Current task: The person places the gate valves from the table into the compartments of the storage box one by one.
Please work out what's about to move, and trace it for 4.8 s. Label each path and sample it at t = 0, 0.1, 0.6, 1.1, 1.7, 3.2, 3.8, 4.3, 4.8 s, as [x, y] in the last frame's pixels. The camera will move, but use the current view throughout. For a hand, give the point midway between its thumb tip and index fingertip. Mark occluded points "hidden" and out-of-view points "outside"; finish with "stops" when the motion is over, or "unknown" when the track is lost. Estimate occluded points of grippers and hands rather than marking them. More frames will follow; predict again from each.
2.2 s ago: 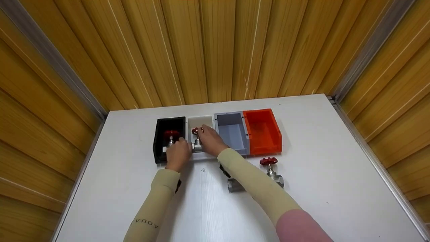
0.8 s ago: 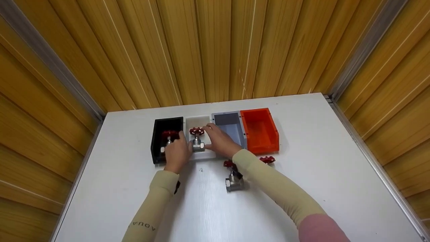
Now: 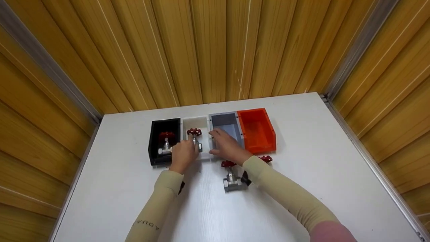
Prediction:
left hand: [198, 143] [199, 142] [205, 142] [210, 143] [214, 143] stops
right hand: [212, 145] [213, 146] [219, 148] [223, 154] [230, 167] [235, 178] [237, 175] stops

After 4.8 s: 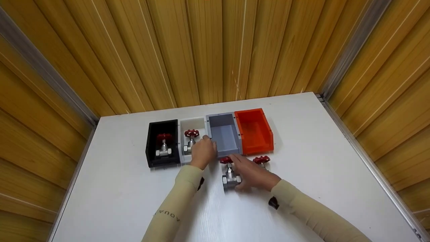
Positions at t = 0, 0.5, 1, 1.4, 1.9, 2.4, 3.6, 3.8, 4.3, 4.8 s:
steel gate valve with red handwheel: [230, 173] [231, 168] [231, 164] [231, 161] [231, 158] [231, 154] [228, 146] [228, 145] [226, 142] [225, 140]
right hand: [234, 173] [235, 169] [235, 165] [235, 162] [234, 158] [235, 155] unknown

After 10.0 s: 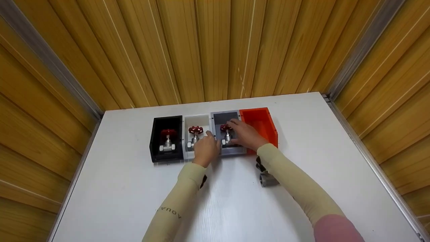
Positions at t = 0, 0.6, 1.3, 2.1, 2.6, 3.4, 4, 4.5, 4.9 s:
left hand: [218, 138] [222, 135] [231, 137] [237, 138] [239, 139] [243, 140] [246, 142] stops
right hand: [232, 135] [235, 135] [241, 137] [249, 141] [253, 144] [260, 153] [264, 165] [269, 169] [271, 171]

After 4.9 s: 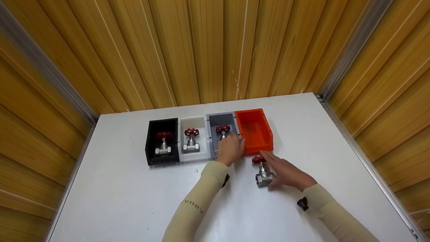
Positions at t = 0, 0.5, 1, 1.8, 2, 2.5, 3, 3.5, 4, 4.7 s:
steel gate valve with red handwheel: [263, 171] [263, 172] [262, 172] [262, 171] [262, 171] [262, 166] [262, 161] [261, 154] [260, 149] [259, 142]
right hand: [267, 172] [268, 173] [269, 172] [268, 169] [266, 168] [267, 168] [268, 163] [267, 157] [266, 151] [265, 144]

